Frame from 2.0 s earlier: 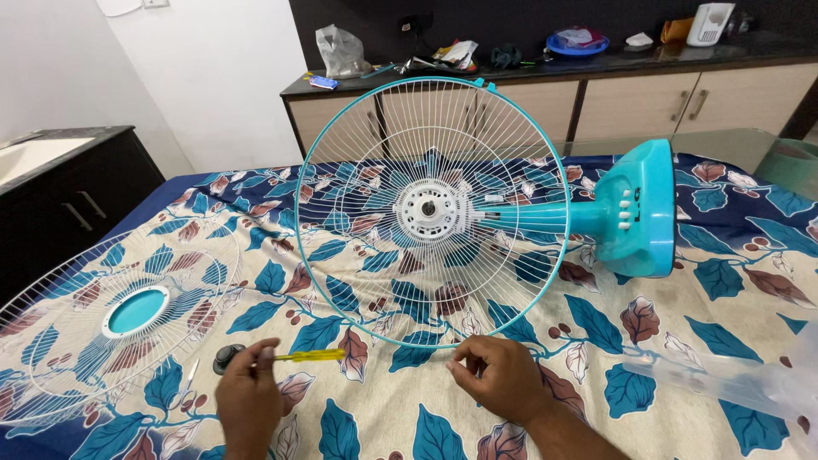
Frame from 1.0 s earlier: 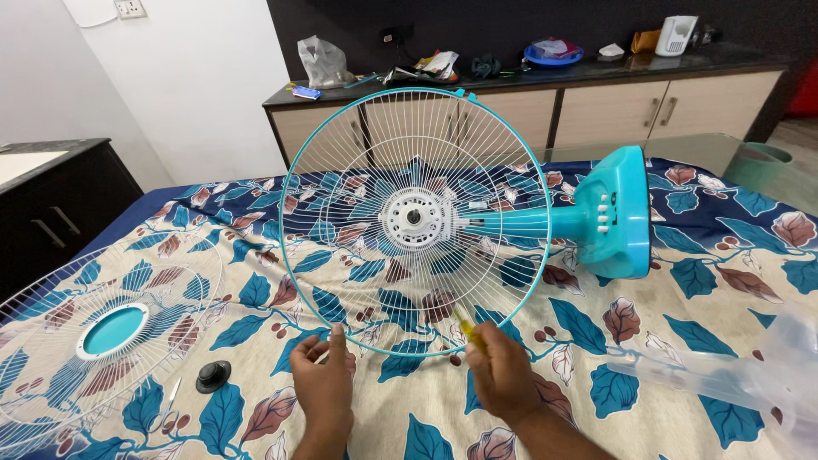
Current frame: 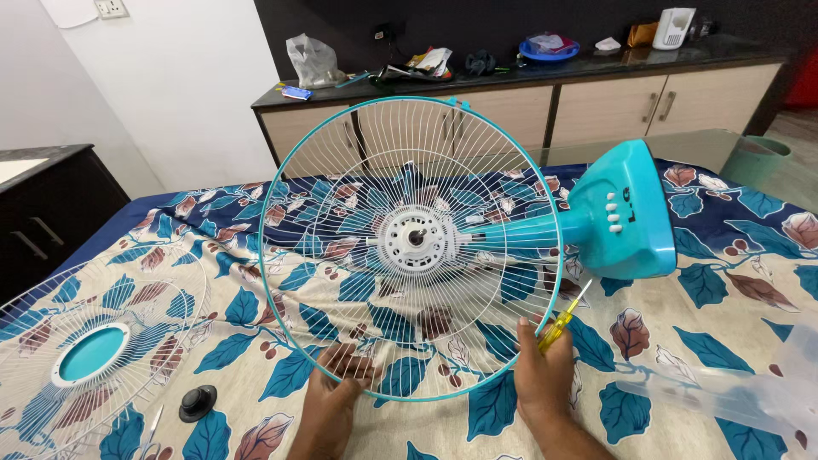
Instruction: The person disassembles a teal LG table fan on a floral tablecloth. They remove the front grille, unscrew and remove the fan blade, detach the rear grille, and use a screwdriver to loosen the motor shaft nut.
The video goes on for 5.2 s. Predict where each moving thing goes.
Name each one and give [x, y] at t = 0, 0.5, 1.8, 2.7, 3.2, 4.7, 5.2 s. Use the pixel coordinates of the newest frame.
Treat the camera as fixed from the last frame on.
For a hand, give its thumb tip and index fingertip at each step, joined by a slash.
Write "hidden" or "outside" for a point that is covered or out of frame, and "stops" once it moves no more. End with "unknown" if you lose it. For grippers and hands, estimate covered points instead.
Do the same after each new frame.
yellow-handled screwdriver: [564, 318] [426, 390] hidden [289, 388] stops
left hand: [360, 377]/[349, 343] [315, 364]/[273, 354] [315, 355]/[297, 347] [348, 376]/[331, 332] stops
right hand: [525, 323]/[535, 321] [435, 396]/[446, 379] [432, 399]/[442, 396] [401, 269]/[430, 222] [398, 260]/[418, 229] [404, 265]/[405, 229] [396, 268]/[420, 232]

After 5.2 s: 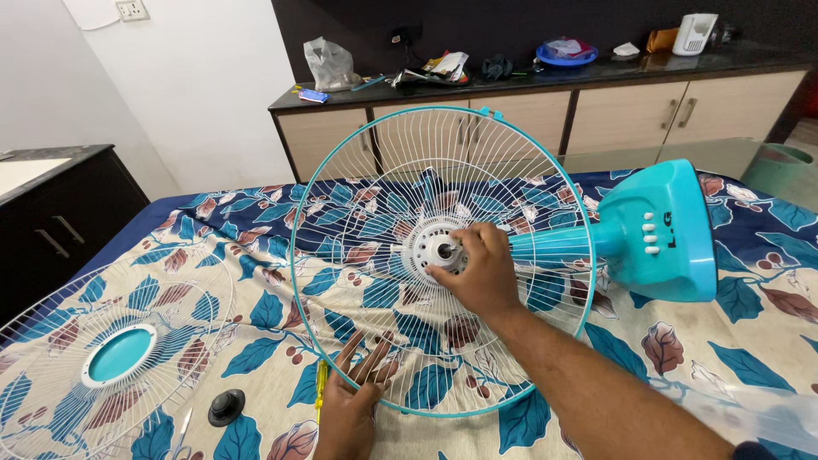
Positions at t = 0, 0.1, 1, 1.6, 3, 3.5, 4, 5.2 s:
right hand: [431, 275]/[455, 238] [430, 270]/[452, 235] [441, 278]/[435, 238] [453, 269]/[441, 229] [470, 254]/[482, 228] [425, 270]/[467, 255] [477, 260]/[487, 245] [467, 263]/[479, 258]

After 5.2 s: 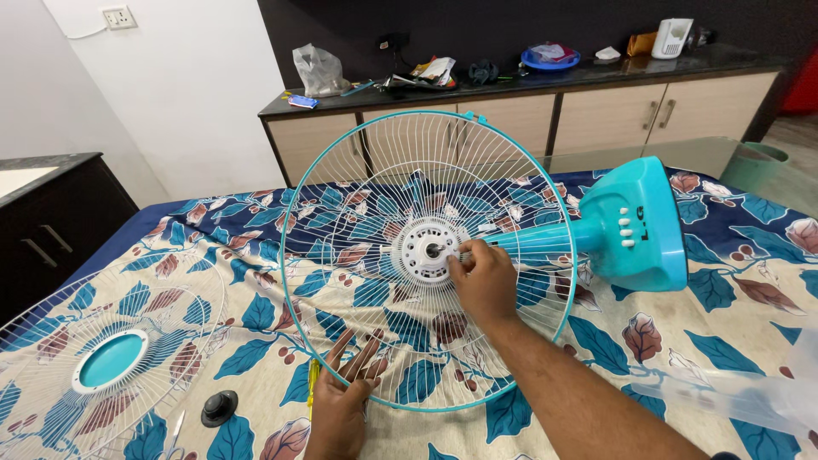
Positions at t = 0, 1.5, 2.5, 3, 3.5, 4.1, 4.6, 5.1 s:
left hand: [368, 386]/[351, 336] [366, 383]/[351, 333] [367, 386]/[351, 334] [364, 387]/[348, 336] [364, 388]/[348, 336] [353, 375]/[289, 347] [436, 299]/[417, 234] [451, 309]/[425, 260]
right hand: [451, 261]/[462, 255] [433, 269]/[427, 242] [411, 271]/[448, 249] [436, 276]/[433, 247] [444, 282]/[452, 266] [545, 318]/[572, 298] [550, 316]/[567, 303] [546, 317]/[565, 306]

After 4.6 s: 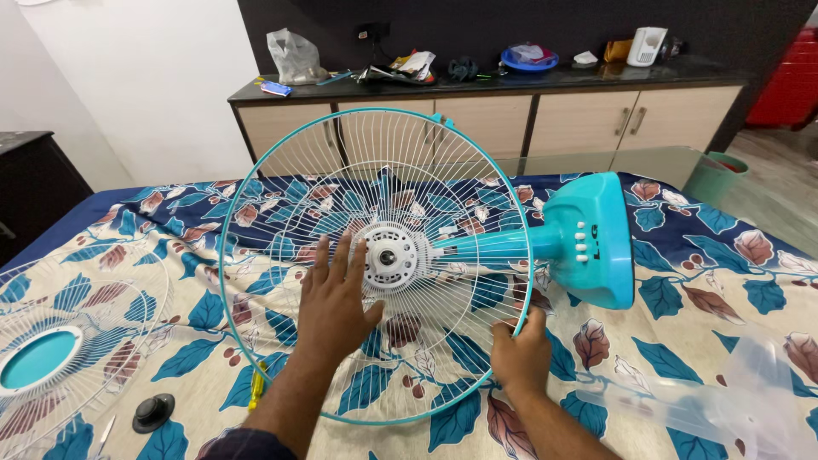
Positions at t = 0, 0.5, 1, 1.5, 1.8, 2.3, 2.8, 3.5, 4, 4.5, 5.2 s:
white plastic grille lock nut: [386, 258] [386, 258] [386, 258] [386, 258] [386, 258] [386, 258] [386, 258] [386, 258] [386, 264] [391, 270] [391, 282]
left hand: [382, 303]/[364, 236] [398, 314]/[373, 263] [396, 311]/[370, 266] [388, 302]/[382, 236] [393, 300]/[379, 286] [388, 295]/[366, 261] [416, 338]/[410, 315] [299, 373]/[295, 348] [304, 373]/[299, 342] stops
right hand: [499, 322]/[516, 309] [495, 322]/[515, 312] [492, 322]/[514, 313] [488, 321]/[514, 309] [487, 321]/[515, 308] [485, 323]/[513, 307] [485, 320]/[513, 306] [460, 346]/[478, 321] [372, 294]/[402, 255] [412, 272]/[418, 241] [378, 301]/[382, 266]

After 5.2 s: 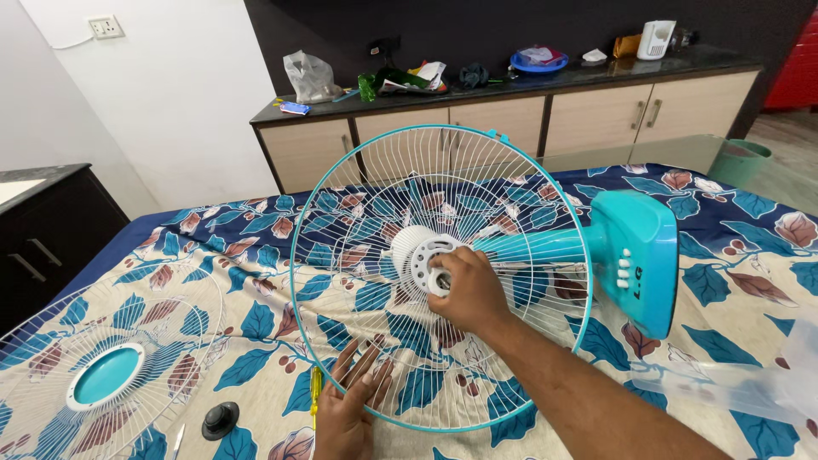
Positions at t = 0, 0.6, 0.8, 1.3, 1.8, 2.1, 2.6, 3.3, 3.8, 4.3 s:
teal LG fan body with white motor: [566, 244] [567, 246] [568, 247] [570, 248] [564, 246] [565, 242] [569, 249] [560, 260] stops
teal-rimmed rear fan grille: [441, 268] [440, 268] [440, 268] [440, 268] [438, 267] [443, 267] [443, 276] [340, 251] [88, 360] [50, 361]
white plastic grille lock nut: [441, 281] hidden hidden hidden hidden hidden hidden [624, 345] [403, 413] [359, 421]
left hand: [369, 375]/[356, 345] [365, 375]/[356, 345] [364, 375]/[355, 345] [362, 380]/[353, 345] [364, 388]/[353, 349] [362, 388]/[352, 347] [330, 384]/[348, 357] [266, 380]/[274, 360] outside [56, 453]/[81, 458]
right hand: [434, 299]/[434, 265] [500, 293]/[498, 281] [657, 296]/[649, 291] [620, 315]/[647, 301] [619, 296]/[640, 309] [623, 278]/[652, 281] [635, 326]/[651, 320] [622, 359]/[627, 322] [388, 443]/[392, 393] [342, 452]/[345, 397]

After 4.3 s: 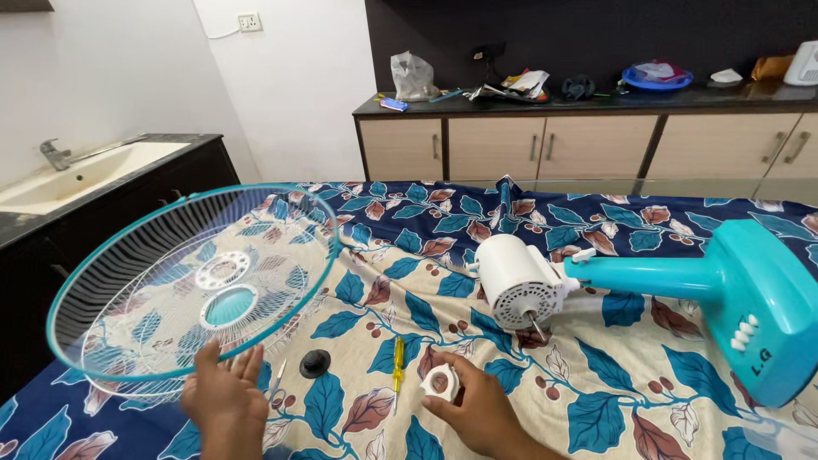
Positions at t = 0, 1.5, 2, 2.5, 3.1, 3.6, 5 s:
yellow-handled screwdriver: [397, 372] [397, 372] [397, 372] [397, 372] [409, 378] [520, 314] outside
teal-rimmed rear fan grille: [221, 271] [418, 221] stops
white plastic grille lock nut: [440, 383] [453, 374] [417, 293] stops
white front fan grille with teal center cap: [229, 307] [229, 307] [229, 307] [229, 307] [219, 306] [280, 380] outside
left hand: [211, 343]/[221, 355] [447, 366]/[451, 349] [369, 302]/[357, 295] [184, 378]/[196, 402] [134, 430]/[142, 426] outside/[140, 453] outside/[439, 450]
right hand: [426, 403]/[431, 358] [446, 398]/[464, 340] [443, 396]/[450, 382] [424, 405]/[425, 371] [417, 389]/[417, 372] [533, 328]/[518, 339] outside

